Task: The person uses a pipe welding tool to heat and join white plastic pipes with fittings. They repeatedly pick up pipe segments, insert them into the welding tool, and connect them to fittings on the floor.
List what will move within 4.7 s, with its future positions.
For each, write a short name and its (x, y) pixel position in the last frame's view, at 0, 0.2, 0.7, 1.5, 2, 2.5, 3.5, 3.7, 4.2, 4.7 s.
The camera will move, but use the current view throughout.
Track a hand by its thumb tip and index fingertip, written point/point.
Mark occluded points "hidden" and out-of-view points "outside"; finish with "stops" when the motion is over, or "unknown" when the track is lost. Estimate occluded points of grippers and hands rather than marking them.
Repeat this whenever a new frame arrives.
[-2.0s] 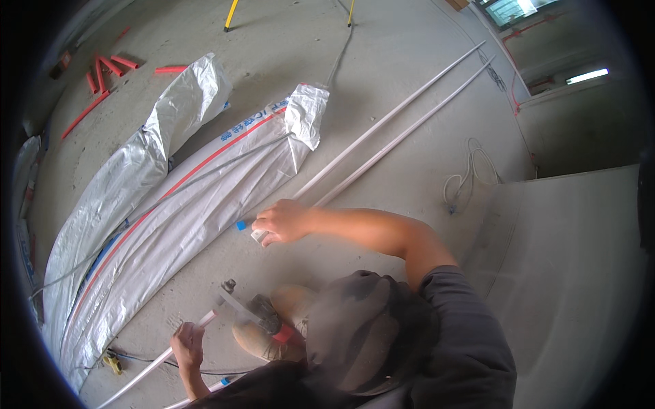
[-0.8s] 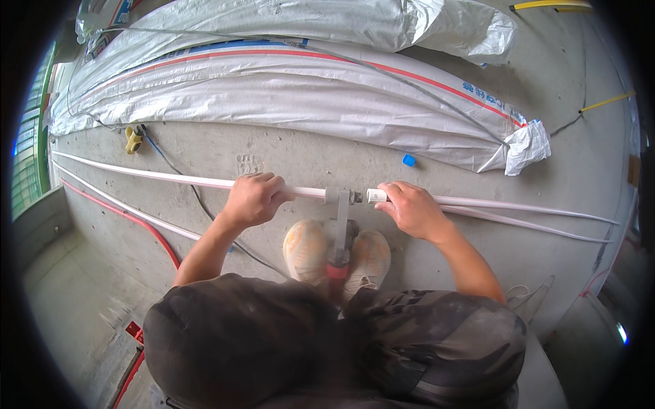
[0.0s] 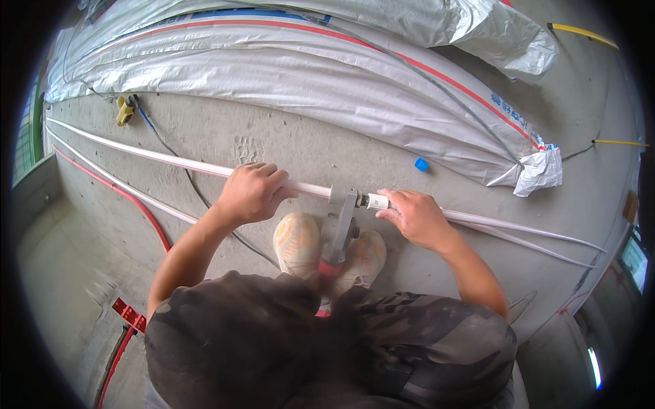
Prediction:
long white plastic pipe: (189, 165) (190, 163) (192, 165) (200, 172) (199, 171) (186, 164) (170, 163) (176, 165) (185, 169) (186, 172)
white pipe with coupling: (491, 222) (492, 222) (493, 220) (491, 220) (484, 222) (498, 226) (509, 244) (504, 240) (500, 236) (500, 234)
left hand: (291, 194)/(278, 186) (291, 197)/(279, 188) (292, 201)/(281, 193) (292, 207)/(281, 202) (297, 210)/(281, 205) (303, 201)/(289, 192) (311, 188)/(297, 181) (311, 193)/(297, 186) (310, 197)/(295, 191) (305, 201)/(291, 194)
right hand: (379, 217)/(383, 193) (377, 217)/(385, 198) (374, 219)/(387, 208) (367, 226)/(378, 214) (367, 230)/(375, 215) (367, 214)/(382, 209) (366, 204)/(381, 199) (367, 208)/(382, 201) (367, 213)/(382, 205) (371, 215)/(374, 198)

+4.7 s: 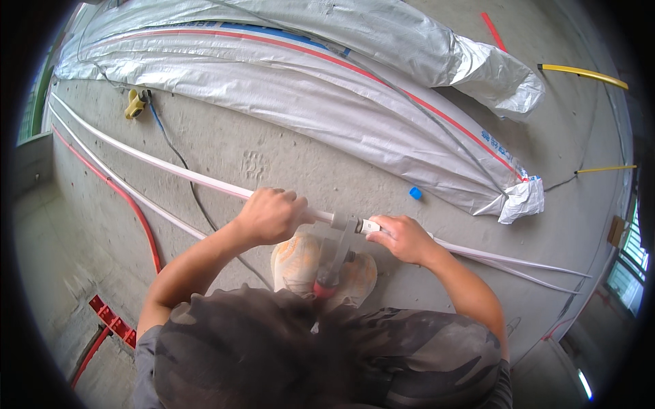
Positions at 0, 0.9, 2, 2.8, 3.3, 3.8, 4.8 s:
long white plastic pipe: (192, 176) (189, 164) (209, 208) (210, 203) (209, 194) (218, 192) (223, 188)
white pipe with coupling: (486, 256) (489, 253) (495, 284) (489, 281) (482, 271) (480, 265) (479, 257)
left hand: (306, 220)/(292, 212) (282, 219)/(266, 206) (326, 264)/(307, 249) (325, 260)/(308, 246) (330, 252)/(313, 241) (335, 250)/(319, 240) (332, 250)/(322, 237)
right hand: (367, 237)/(370, 223) (384, 241)/(386, 226) (382, 281)/(400, 258) (380, 277)/(395, 253) (377, 268)/(385, 245) (376, 266)/(386, 240) (378, 260)/(382, 237)

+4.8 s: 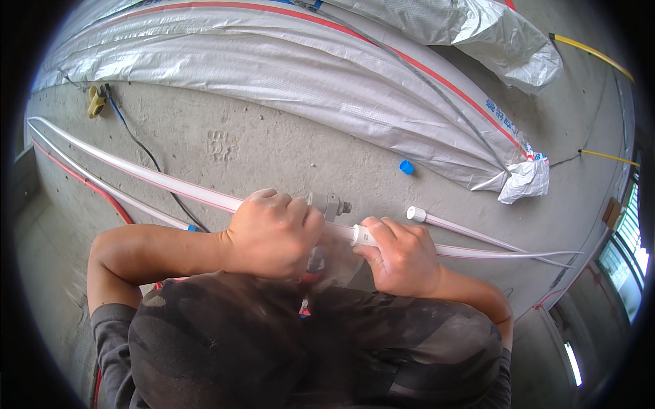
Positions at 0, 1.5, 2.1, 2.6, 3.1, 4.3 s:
long white plastic pipe: (182, 187) (190, 120) (197, 122) (194, 121) (188, 120) (176, 120)
white pipe with coupling: (476, 254) (470, 198) stops
left hand: (310, 241)/(297, 229) (320, 164)/(318, 147) (318, 167)/(321, 145) (318, 168)/(323, 145) (322, 167)/(321, 150) (324, 169)/(318, 158)
right hand: (362, 249)/(366, 225) (399, 186)/(414, 184) (389, 186)/(402, 182) (377, 181)/(391, 176) (371, 180)/(381, 170) (367, 183)/(370, 166)

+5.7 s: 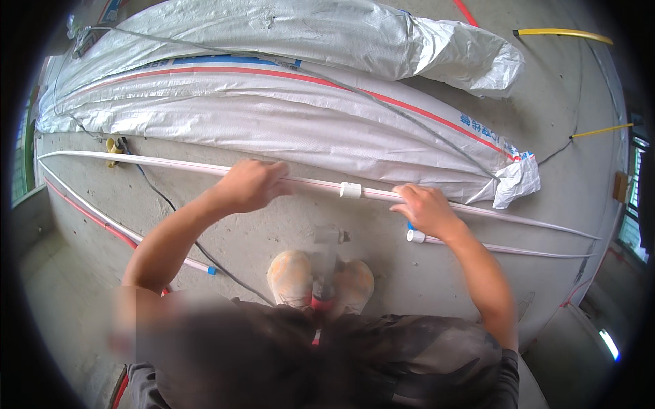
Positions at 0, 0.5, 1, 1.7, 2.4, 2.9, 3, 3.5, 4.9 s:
long white plastic pipe: (189, 167) (187, 175) (194, 184) (204, 186) (211, 190) (215, 181) (215, 182) (213, 182) (202, 182)
white pipe with coupling: (481, 212) (483, 219) (488, 235) (485, 234) (495, 233) (501, 221) (501, 221) (500, 222) (518, 234)
left hand: (288, 192)/(273, 179) (219, 189)/(216, 178) (231, 200)/(225, 188) (245, 201)/(234, 194) (247, 203)/(238, 197) (245, 195)/(240, 183) (245, 195)/(240, 183) (246, 196)/(242, 185) (278, 201)/(272, 199)
right hand: (394, 210)/(400, 194) (451, 224)/(460, 214) (409, 233)/(420, 221) (393, 231)/(401, 212) (389, 230)/(402, 219) (381, 219)/(400, 213) (380, 219)/(400, 213) (379, 220)/(400, 215) (403, 223)/(416, 217)

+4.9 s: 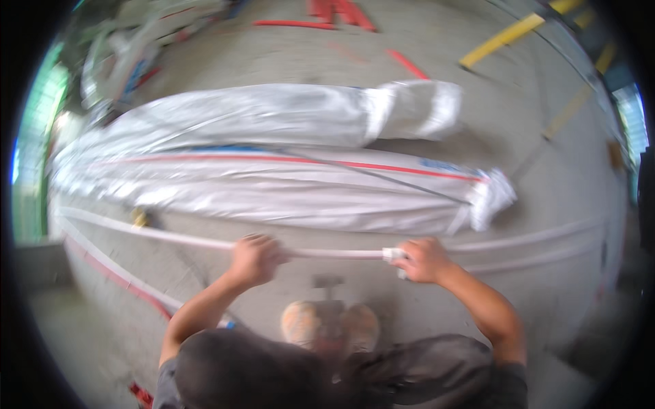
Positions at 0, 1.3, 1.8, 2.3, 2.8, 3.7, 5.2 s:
long white plastic pipe: (220, 244) (297, 254) (297, 255) (254, 249) (239, 250) (303, 241) (307, 240)
white pipe with coupling: (501, 242) (531, 246) (531, 246) (520, 246) (506, 246) (545, 240) (566, 240)
left hand: (283, 258)/(277, 257) (272, 255)/(266, 249) (275, 255)/(269, 249) (224, 249)/(216, 248) (220, 252)/(216, 248) (213, 243)/(204, 237) (251, 244)/(248, 233)
right hand: (392, 263)/(403, 256) (388, 266)/(404, 258) (389, 265)/(404, 255) (414, 263)/(424, 252) (412, 264)/(418, 254) (469, 249)/(470, 248) (468, 253)/(468, 243)

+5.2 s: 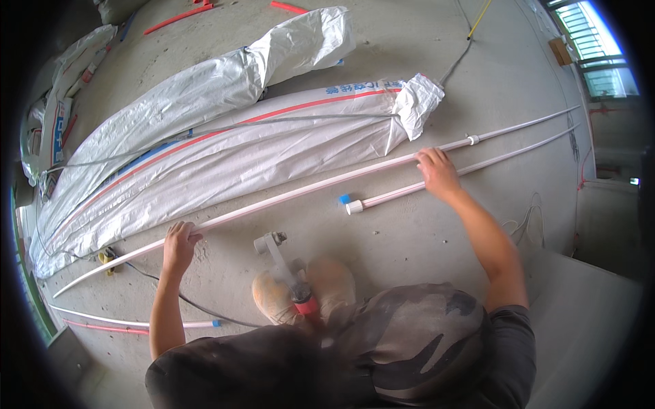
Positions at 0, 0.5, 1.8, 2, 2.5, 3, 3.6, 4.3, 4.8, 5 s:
long white plastic pipe: (246, 211) (248, 195) (266, 199) (156, 248) stops
white pipe with coupling: (522, 126) (534, 131) (579, 151) (336, 397) stops
white pipe with coupling: (473, 168) (476, 168) (469, 171) (456, 179) (415, 188) (413, 193) (472, 176) stops
long white plastic pipe: (128, 323) (128, 323) (128, 323) (128, 323) (128, 323) (127, 320) (113, 304) (127, 300) (140, 321) (134, 311)
blue pipe end cap: (216, 323) (216, 323) (216, 323) (216, 323) (216, 323) hidden hidden (320, 168) hidden hidden
left hand: (200, 237)/(194, 228) (187, 229)/(181, 222) (177, 247)/(168, 225) (179, 274)/(159, 263) (240, 316)/(250, 324) (198, 305)/(205, 307) (229, 265)/(237, 268) (200, 289)/(194, 292) (243, 311)/(224, 313) (232, 304)/(216, 302)
right hand: (418, 169)/(415, 159) (364, 214)/(359, 202) (358, 220)/(349, 208) (368, 212)/(357, 201) (373, 208)/(361, 194) (374, 210)/(362, 191) (205, 274)/(215, 272) (290, 198)/(302, 191) (335, 135)/(348, 144) (333, 154)/(339, 163)

